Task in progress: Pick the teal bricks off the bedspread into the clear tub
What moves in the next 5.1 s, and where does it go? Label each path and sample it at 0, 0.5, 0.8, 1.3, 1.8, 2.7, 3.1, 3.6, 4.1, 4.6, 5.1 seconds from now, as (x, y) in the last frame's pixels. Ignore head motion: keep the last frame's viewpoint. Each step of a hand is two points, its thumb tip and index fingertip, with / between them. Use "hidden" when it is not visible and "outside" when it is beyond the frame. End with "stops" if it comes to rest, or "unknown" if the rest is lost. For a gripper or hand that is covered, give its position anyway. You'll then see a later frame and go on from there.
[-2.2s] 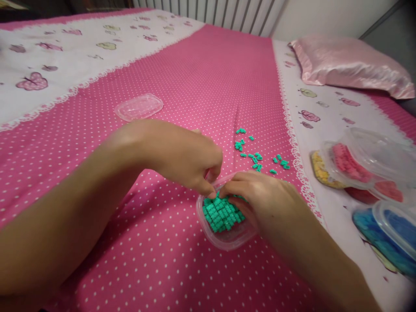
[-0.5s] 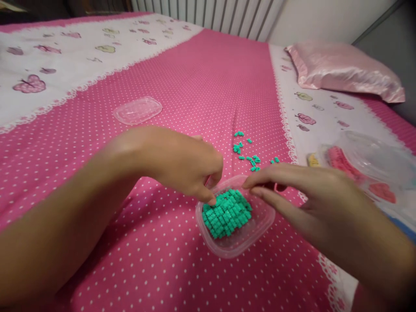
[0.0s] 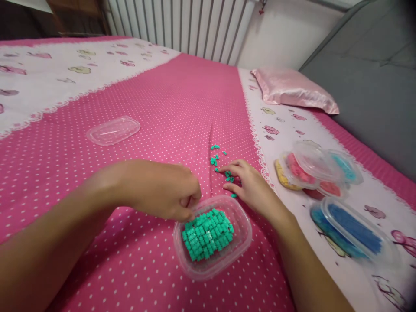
pinch of teal bricks: (229, 176) (227, 173) (224, 179) (218, 191) hidden hidden hidden hidden hidden hidden hidden
left hand: (189, 211)/(180, 221) (207, 198)/(205, 196) (222, 184)/(216, 186) (217, 195)/(204, 198) (202, 200)/(186, 204) (193, 206)/(176, 212) (194, 207)/(177, 213) (193, 207)/(177, 212) (190, 209)/(176, 216) stops
right hand: (225, 183)/(219, 171) (231, 172)/(226, 171) (228, 182)/(228, 178) (222, 189)/(217, 194) (230, 239)/(214, 255) (222, 225)/(219, 239) (222, 230)/(225, 240) (220, 231)/(229, 237) (230, 226)/(224, 234) (220, 228)/(221, 237) (246, 217)/(225, 225)

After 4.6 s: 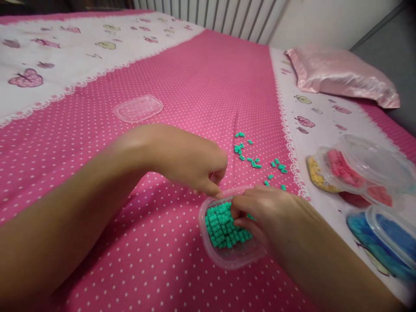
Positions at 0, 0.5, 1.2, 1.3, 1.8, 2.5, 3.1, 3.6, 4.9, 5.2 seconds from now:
left hand: (212, 190)/(199, 197) (213, 192)/(198, 196) (212, 191)/(198, 197) (212, 190)/(199, 197) (210, 190)/(199, 196) (217, 174)/(207, 174) (212, 190)/(200, 196) (214, 190)/(199, 196) (256, 162)/(254, 157) (256, 161)/(254, 157)
right hand: (241, 216)/(242, 225) (280, 208)/(252, 213) (254, 207)/(243, 219) (253, 210)/(246, 222) (255, 214)/(251, 223) (250, 215)/(239, 224) (248, 214)/(236, 222) (253, 161)/(245, 152) (261, 159)/(250, 154) (259, 164)/(253, 155)

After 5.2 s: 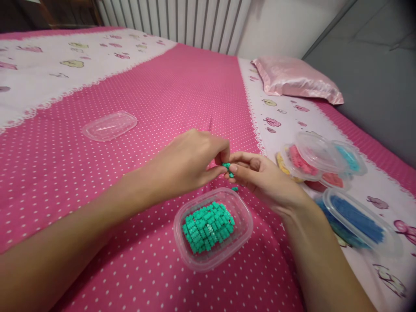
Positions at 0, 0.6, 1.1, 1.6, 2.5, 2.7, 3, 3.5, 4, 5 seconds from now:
small bunch of teal bricks: (226, 166) (231, 166) (235, 163) (236, 173) (231, 183) (237, 184) (233, 185) (235, 187) (237, 184) (240, 179)
left hand: (224, 168)/(222, 164) (223, 186)/(216, 186) (204, 224)/(210, 230) (210, 206)/(203, 213) (226, 182)/(212, 190) (222, 192)/(210, 202) (219, 189)/(210, 200) (223, 186)/(210, 197) (226, 178)/(228, 189) (219, 211)/(211, 222)
right hand: (224, 171)/(222, 163) (225, 175)/(230, 163) (229, 172)/(236, 161) (233, 185)/(238, 174) (230, 192)/(242, 185) (234, 199)/(246, 190) (230, 199)/(241, 189) (231, 199)/(241, 191) (239, 197)/(250, 183) (239, 194)/(246, 181)

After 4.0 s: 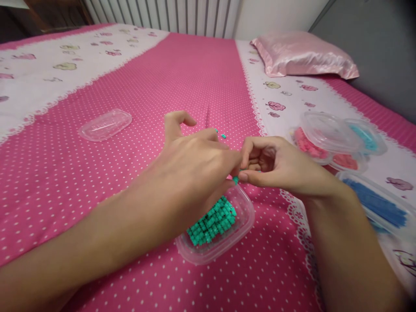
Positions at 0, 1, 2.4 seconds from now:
left hand: (220, 168)/(224, 179) (217, 203)/(209, 214) (219, 190)/(205, 197)

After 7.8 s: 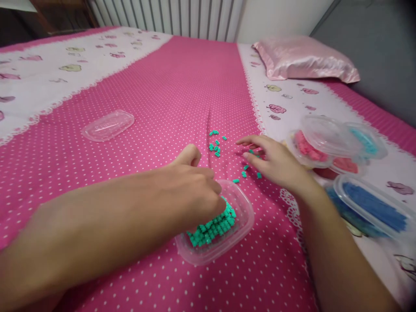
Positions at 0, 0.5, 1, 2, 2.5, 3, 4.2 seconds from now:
handful of teal bricks: hidden (249, 154) (240, 167) hidden hidden hidden hidden
cluster of teal bricks: (215, 149) (215, 149) (213, 159) hidden hidden (221, 161) hidden
right hand: (241, 152)/(236, 145) (239, 156)/(241, 147) (233, 174)/(234, 169) (230, 156)/(234, 164) (230, 149)/(236, 165) (226, 159)/(225, 164) (229, 158)/(240, 171)

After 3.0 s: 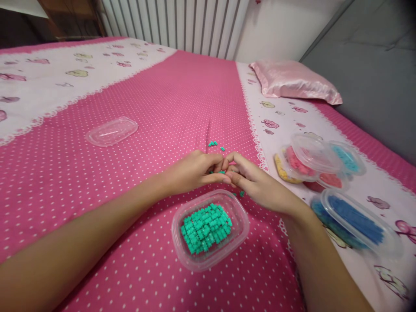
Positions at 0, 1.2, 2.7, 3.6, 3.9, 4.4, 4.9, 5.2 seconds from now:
left hand: (232, 180)/(212, 177) (223, 176)/(226, 173) (211, 227)/(215, 238) (227, 185)/(233, 179) (227, 184)/(231, 180) (219, 176)/(221, 181) (222, 193)/(221, 199) (220, 194)/(222, 198)
right hand: (225, 171)/(224, 175) (228, 170)/(237, 182) (234, 165)/(235, 166) (223, 189)/(225, 193) (219, 188)/(220, 193) (226, 187)/(226, 188) (228, 197)/(234, 199) (224, 203)/(226, 201)

